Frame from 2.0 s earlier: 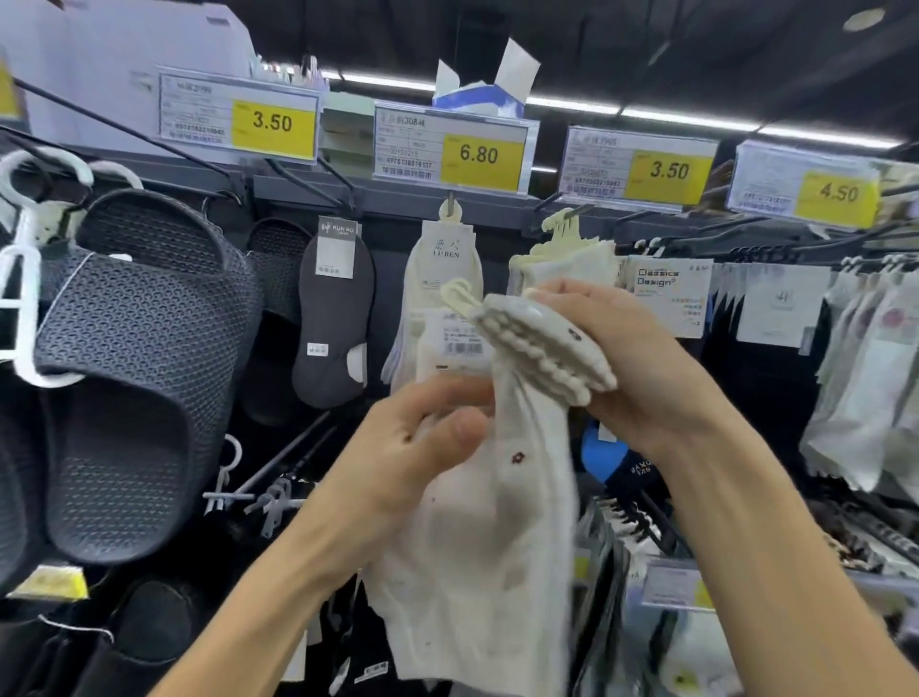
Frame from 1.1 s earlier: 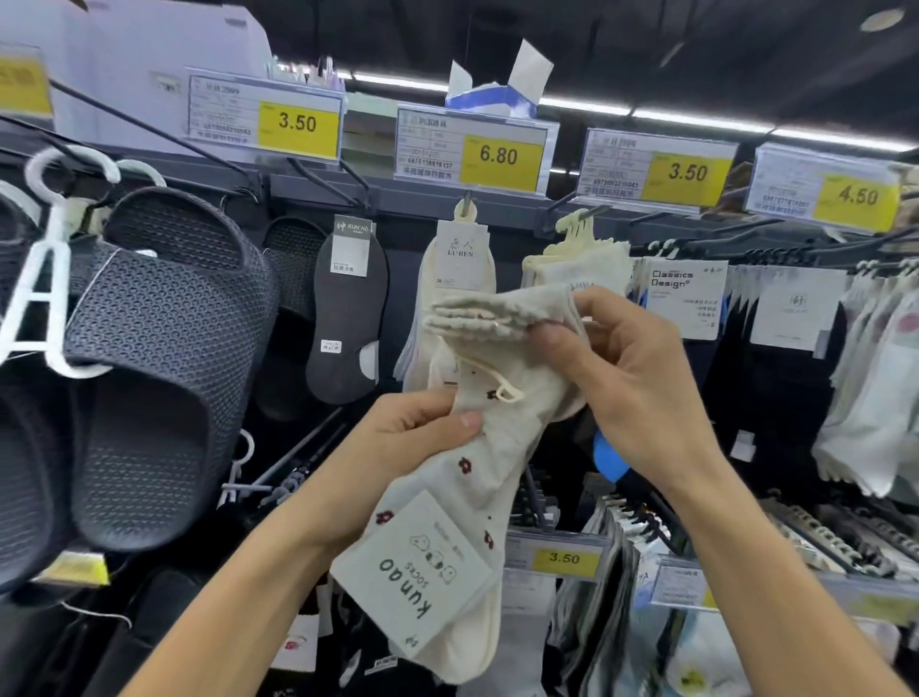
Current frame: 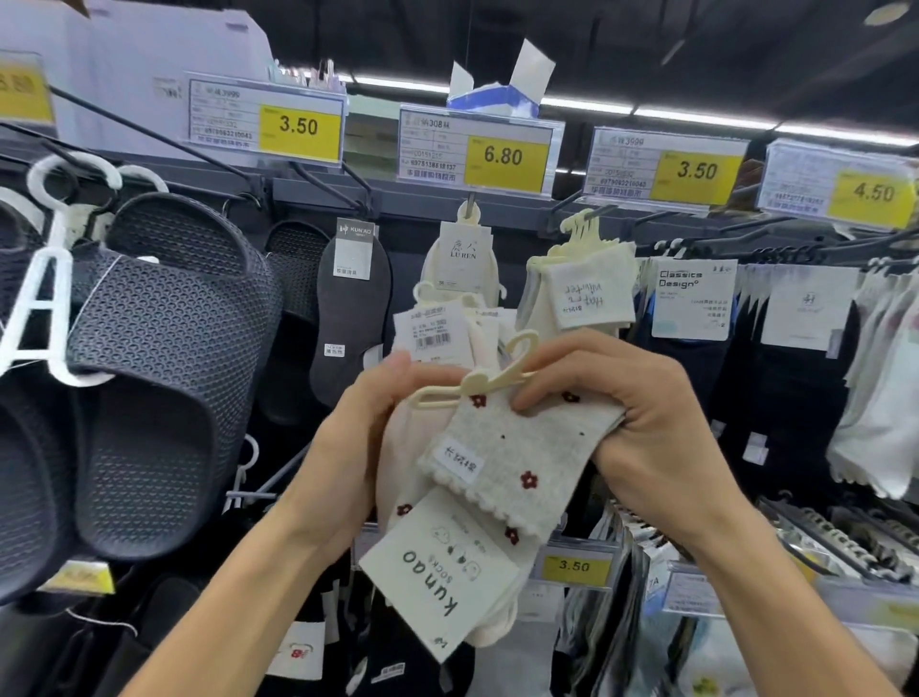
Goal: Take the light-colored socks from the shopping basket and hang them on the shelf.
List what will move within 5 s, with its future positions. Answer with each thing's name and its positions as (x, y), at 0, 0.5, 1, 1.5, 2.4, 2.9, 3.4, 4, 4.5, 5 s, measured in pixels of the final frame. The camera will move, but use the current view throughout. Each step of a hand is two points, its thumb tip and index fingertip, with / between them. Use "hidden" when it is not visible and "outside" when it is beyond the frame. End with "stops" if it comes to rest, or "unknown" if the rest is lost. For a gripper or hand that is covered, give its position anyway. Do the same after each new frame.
cream floral socks: (495, 481) (497, 454) (501, 452) (513, 438) (606, 336) (577, 315) (583, 288) stops
bunch of pastel LUREN socks: (428, 388) (411, 339) (405, 424) (422, 490) (469, 448) (463, 449) (476, 446) (489, 450) (481, 430) (469, 427)
left hand: (430, 362)/(481, 390) (442, 363)/(437, 412) (438, 351)/(444, 397) (455, 347)/(491, 379) (472, 371)/(493, 329) (481, 378)/(402, 276) (484, 371)/(448, 313) (453, 354)/(484, 326) (410, 329)/(413, 334) (418, 317)/(427, 300)
right hand: (524, 414)/(513, 405) (518, 397)/(511, 384) (511, 401)/(507, 359) (493, 389)/(493, 345) (641, 264)/(657, 242) (588, 254)/(596, 210) (497, 380)/(514, 316) (493, 355)/(475, 312) (522, 331)/(515, 303) (491, 318)/(487, 304)

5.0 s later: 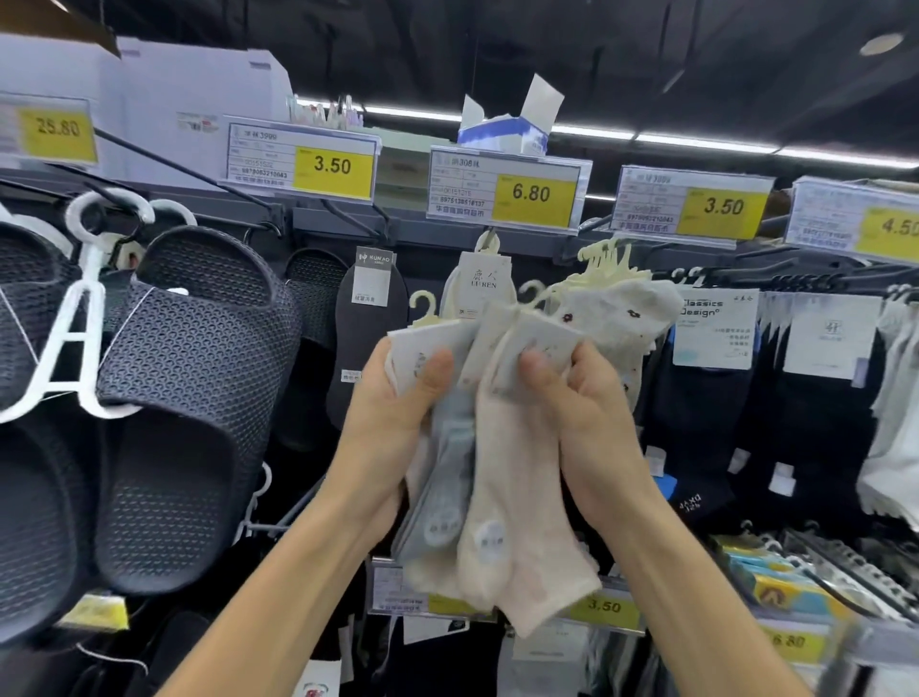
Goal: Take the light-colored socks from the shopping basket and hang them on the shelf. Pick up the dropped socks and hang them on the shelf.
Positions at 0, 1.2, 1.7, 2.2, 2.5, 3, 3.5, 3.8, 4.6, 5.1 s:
bunch of pastel LUREN socks: (495, 460) (490, 386) hidden hidden hidden hidden hidden hidden hidden hidden
left hand: (446, 350)/(451, 331) (445, 394)/(456, 374) (391, 491)/(399, 461) outside outside outside outside outside outside outside
right hand: (518, 350)/(512, 335) (535, 287)/(538, 254) unknown

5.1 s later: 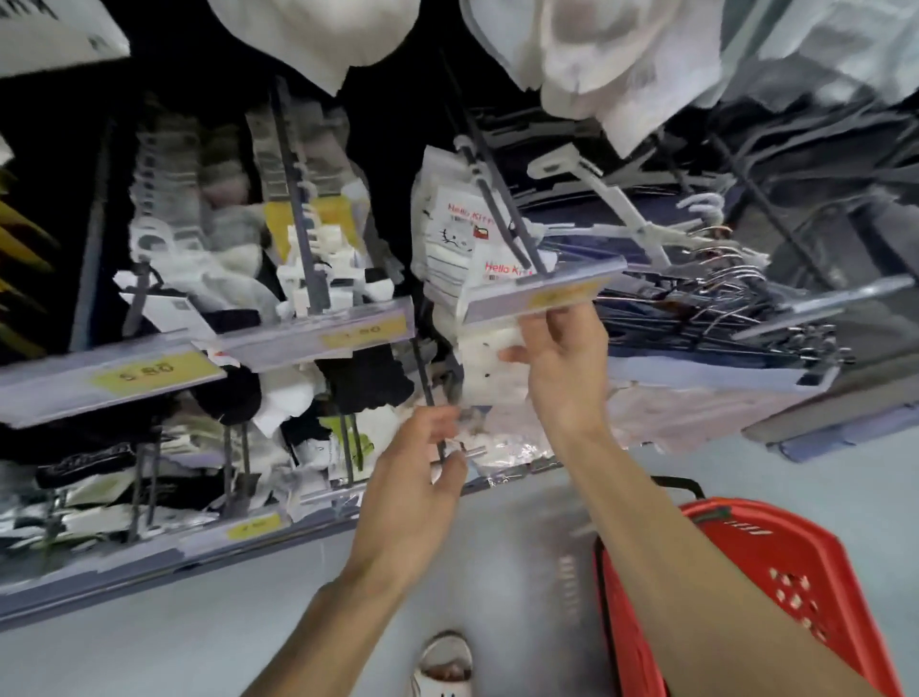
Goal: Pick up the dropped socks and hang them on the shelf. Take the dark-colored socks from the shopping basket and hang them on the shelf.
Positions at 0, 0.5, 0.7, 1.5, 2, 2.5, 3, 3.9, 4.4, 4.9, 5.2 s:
white Hello Kitty socks: (495, 331) (480, 276) hidden hidden hidden hidden hidden hidden hidden hidden hidden
black no-show socks: hidden hidden (766, 652) (724, 653) (711, 671) outside hidden hidden hidden hidden hidden
white no-show socks: hidden hidden hidden (656, 644) (644, 660) outside hidden hidden hidden hidden hidden
white no-show socks: hidden hidden hidden (622, 572) (631, 584) (897, 618) hidden hidden hidden hidden hidden
left hand: (455, 447)/(469, 416) (498, 468)/(520, 456) (591, 563)/(605, 572) (657, 623)/(602, 579) (680, 637)/(624, 601) outside/(918, 669) unknown
right hand: (528, 317)/(523, 281) (512, 339)/(505, 302) (588, 527)/(571, 495) (687, 657)/(699, 641) (681, 657)/(684, 635) outside unknown

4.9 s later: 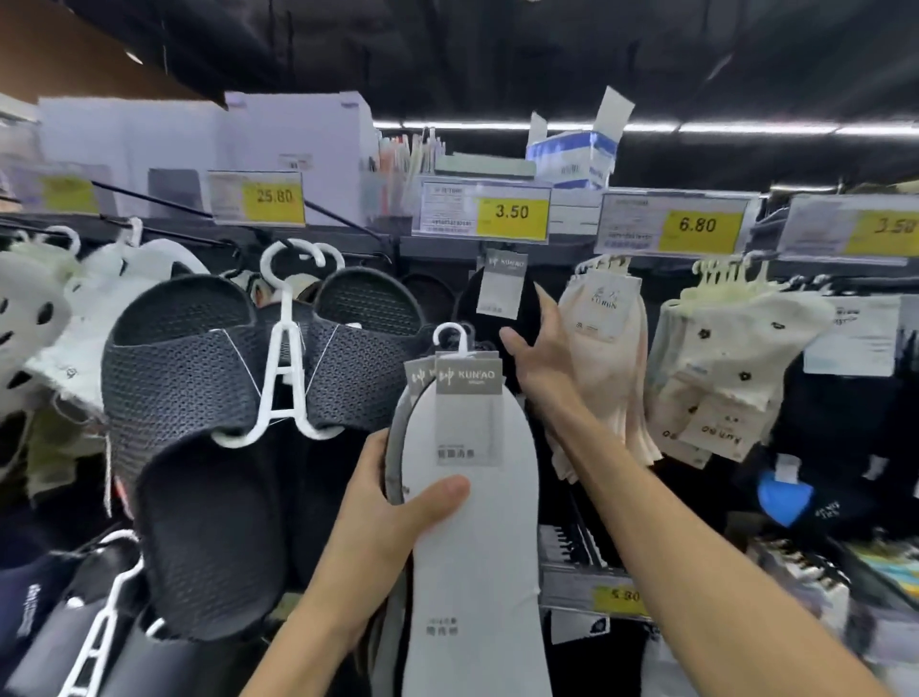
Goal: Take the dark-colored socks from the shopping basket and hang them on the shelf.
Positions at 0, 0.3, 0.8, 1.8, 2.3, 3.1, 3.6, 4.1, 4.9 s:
black no-show socks: (500, 323) (484, 311) (478, 310) (478, 310) hidden hidden hidden hidden hidden
white no-show socks: (471, 539) (459, 543) (458, 537) (541, 456) (483, 337) (475, 334) (475, 334) (475, 334) hidden
light gray no-show socks: hidden hidden hidden (449, 514) (440, 513) (445, 511) (433, 563) (496, 549) (518, 361)
white no-show socks: hidden hidden hidden hidden hidden hidden (384, 427) (416, 401) (370, 380)
left hand: (468, 493)/(437, 426) (467, 497)/(441, 427) (470, 499)/(440, 432) (442, 457)/(431, 422) (437, 458)/(426, 423) (441, 466)/(433, 427) (422, 489)/(408, 453) (447, 456)/(443, 428) (414, 438)/(403, 412)
right hand: (504, 331)/(530, 285) (495, 340)/(511, 288) (499, 350)/(529, 307) (575, 366)/(581, 333) (510, 313)/(513, 259) (534, 316)/(505, 325) (507, 401)/(516, 367) (519, 473)/(532, 434) (508, 316)/(510, 257)

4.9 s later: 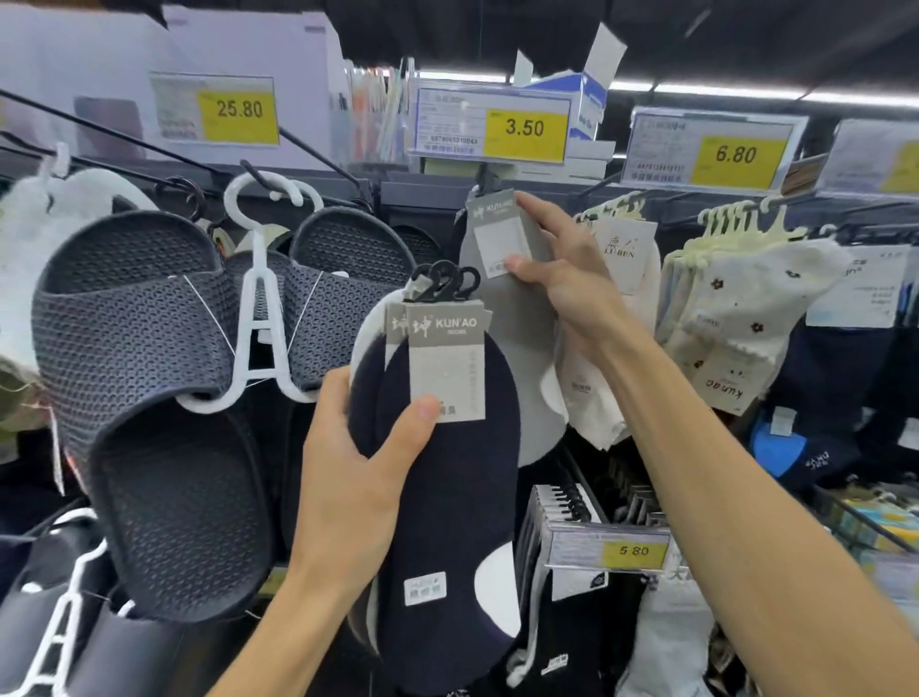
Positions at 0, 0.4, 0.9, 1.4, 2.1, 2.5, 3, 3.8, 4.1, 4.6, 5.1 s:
light gray no-show socks: (520, 316) (500, 286) (485, 242) (485, 242) hidden hidden hidden hidden hidden hidden hidden
navy no-show socks: (445, 503) (445, 497) (474, 469) (494, 455) (518, 338) (483, 237) (483, 237) hidden hidden hidden hidden
charcoal no-show socks: hidden hidden hidden (412, 449) (453, 483) (453, 456) (484, 431) (513, 329) (484, 233) (484, 233) hidden
dark gray no-show socks: hidden hidden hidden hidden hidden hidden (407, 352) (446, 434) (451, 433) (527, 393) (507, 329)
white no-show socks: (370, 331) (371, 324) (387, 321) (381, 316) (374, 316) (364, 307) (371, 293) (370, 296) (373, 310) (408, 405) (444, 440)
left hand: (425, 395)/(408, 367) (428, 389)/(411, 364) (402, 368)/(426, 359) (432, 368)/(423, 343) (415, 370)/(413, 347) (416, 354)/(407, 340) (420, 334)/(417, 317) (419, 336)/(414, 326) (434, 333)/(414, 313) (368, 324)/(368, 313) (408, 343)/(415, 347)
right hand: (510, 266)/(512, 201) (506, 285)/(513, 218) (492, 374)/(501, 339) (512, 370)/(515, 343) (505, 267)/(510, 201) (460, 324)/(476, 279) (501, 359)/(515, 317) (508, 267)/(516, 213) (453, 343)/(456, 299) (551, 285)/(559, 246) (494, 257)/(511, 193)

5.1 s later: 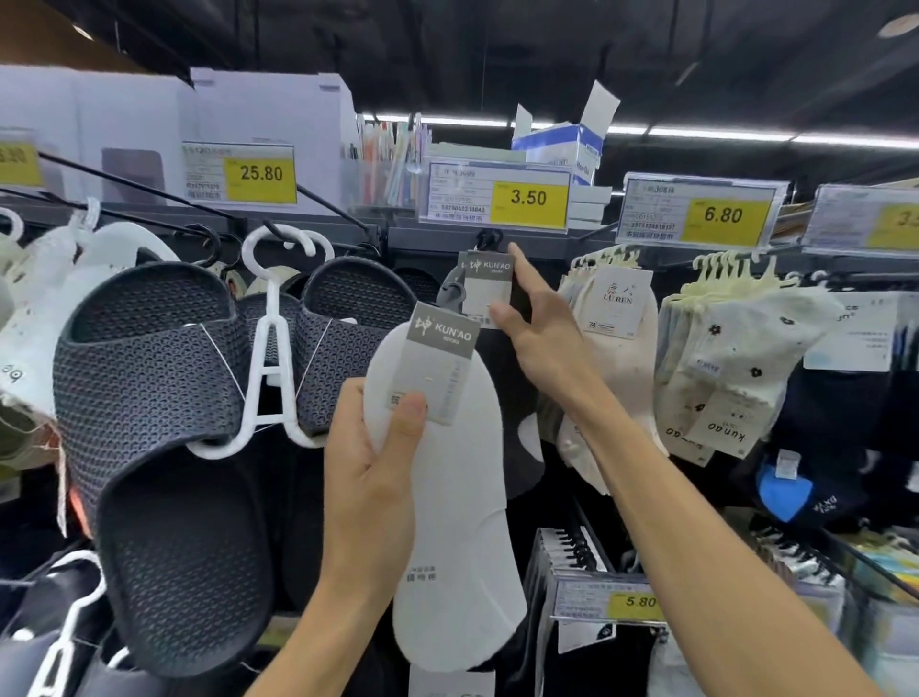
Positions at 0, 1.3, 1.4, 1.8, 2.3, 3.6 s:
dark gray no-show socks: (510, 366) (517, 480) stops

